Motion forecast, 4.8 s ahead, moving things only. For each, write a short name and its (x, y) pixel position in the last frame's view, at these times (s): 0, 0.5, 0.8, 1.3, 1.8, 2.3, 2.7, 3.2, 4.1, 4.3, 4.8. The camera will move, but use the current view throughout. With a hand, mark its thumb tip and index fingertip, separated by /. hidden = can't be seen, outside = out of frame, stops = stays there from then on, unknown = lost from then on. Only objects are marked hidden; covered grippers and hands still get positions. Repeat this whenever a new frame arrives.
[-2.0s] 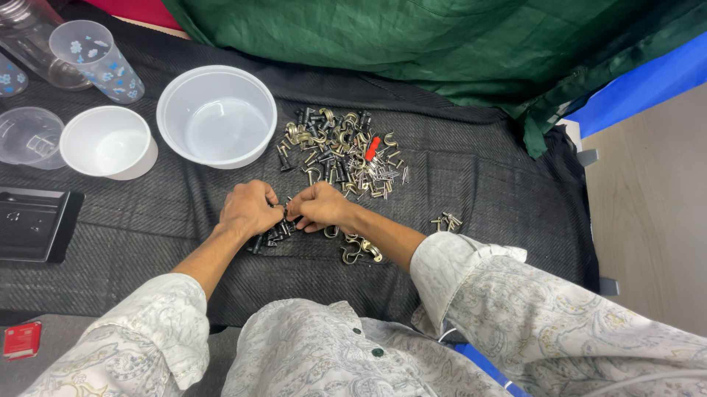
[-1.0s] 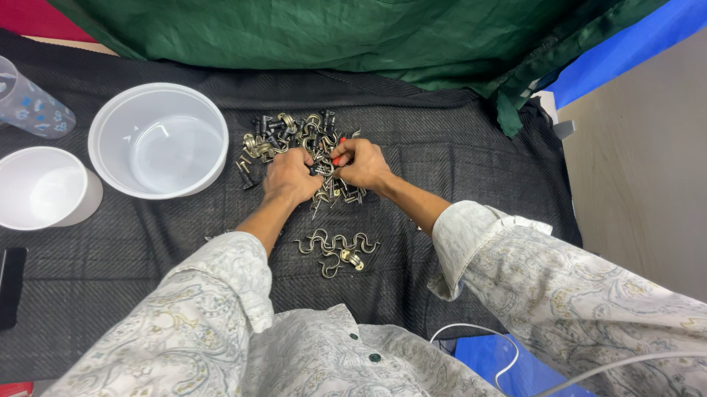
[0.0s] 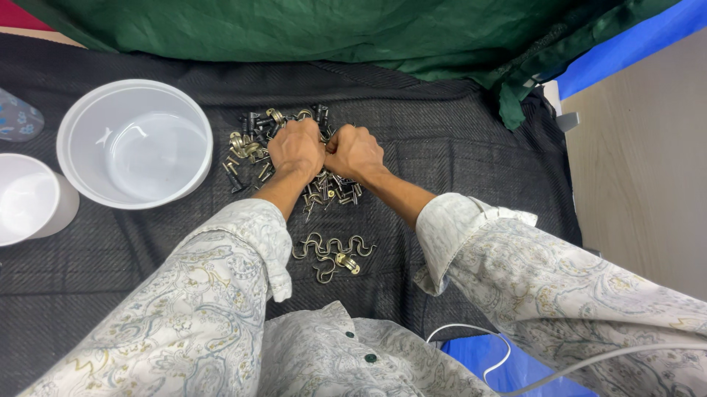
small bunch of brass screws: hidden hidden hidden (327, 154) (336, 170) (358, 191) (365, 216) (376, 196) (386, 197) (381, 198) (381, 201)
left hand: (319, 144)/(311, 140) (312, 129)/(301, 119) (324, 129)/(297, 124) (320, 142)/(321, 149) (330, 163)/(332, 162) (347, 190)/(335, 174) (358, 223)/(355, 215) (373, 197)/(374, 191) (380, 208)/(376, 200) (382, 209)/(373, 196) (373, 217)/(369, 204)
right hand: (322, 153)/(331, 154) (316, 149)/(330, 147) (322, 139)/(332, 153) (331, 148)/(328, 155) (336, 164)/(334, 166) (357, 190)/(354, 189) (366, 217)/(361, 216) (379, 195)/(371, 194) (397, 205)/(395, 199) (389, 213)/(390, 205) (395, 213)/(392, 195)

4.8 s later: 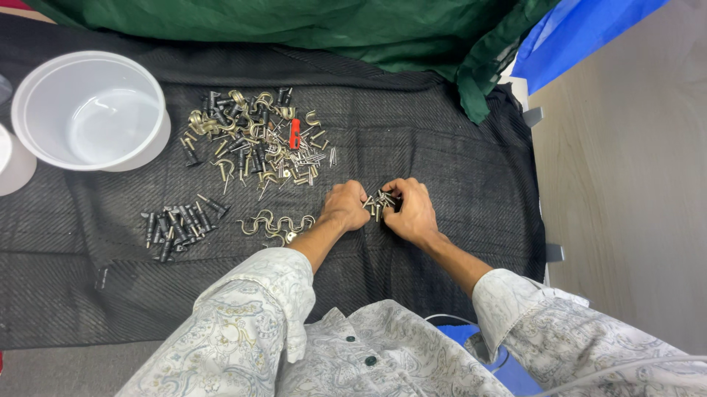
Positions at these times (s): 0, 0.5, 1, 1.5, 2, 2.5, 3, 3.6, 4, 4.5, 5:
small bunch of brass screws: (379, 202) (379, 201) (392, 202) (406, 203) stops
small bunch of black bolts: hidden hidden hidden (281, 155) (257, 153) (260, 152) (243, 159) (197, 229) (191, 239) (182, 235) (186, 220)
left hand: (366, 212)/(362, 198) (364, 224)/(366, 203) (352, 184)/(352, 171) (283, 170)/(274, 154) (247, 173)/(248, 150) (239, 173)/(239, 160) (242, 168)/(231, 159) (201, 225)/(197, 219) (199, 247)/(191, 230) (193, 244)/(184, 223) (192, 229)/(185, 214)
right hand: (388, 209)/(386, 190) (384, 208)/(384, 193) (364, 182)/(360, 169) (297, 164)/(297, 150) (275, 155)/(267, 143) (269, 155)/(270, 143) (254, 149)/(257, 141) (215, 237)/(219, 225) (208, 244)/(214, 226) (200, 240)/(209, 225) (200, 227)/(208, 215)

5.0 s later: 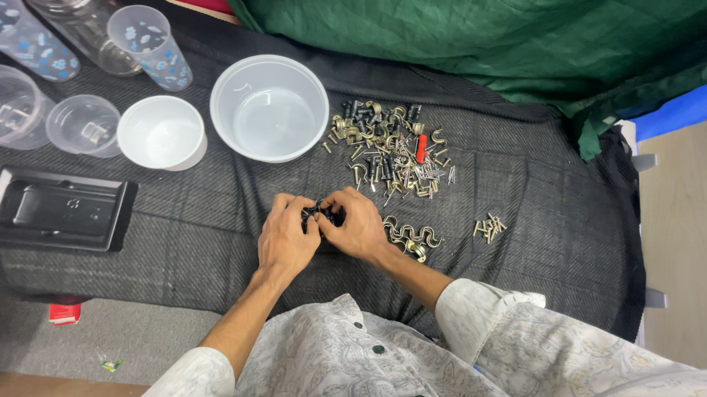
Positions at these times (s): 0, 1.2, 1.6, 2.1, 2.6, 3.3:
small bunch of black bolts: (318, 214) (330, 201) stops
black bolt with silver tip: hidden (425, 139) (435, 137) (420, 166) (391, 200) (386, 208)
left hand: (312, 219)/(308, 205) (417, 147)/(424, 127) (431, 139)/(432, 129) (423, 171)/(418, 165) (385, 220)/(385, 205) (382, 236)/(381, 212)
right hand: (319, 219)/(326, 208) (440, 143)/(447, 141) (444, 138)/(448, 139) (435, 168)/(433, 164) (402, 197)/(401, 192) (395, 205)/(389, 198)

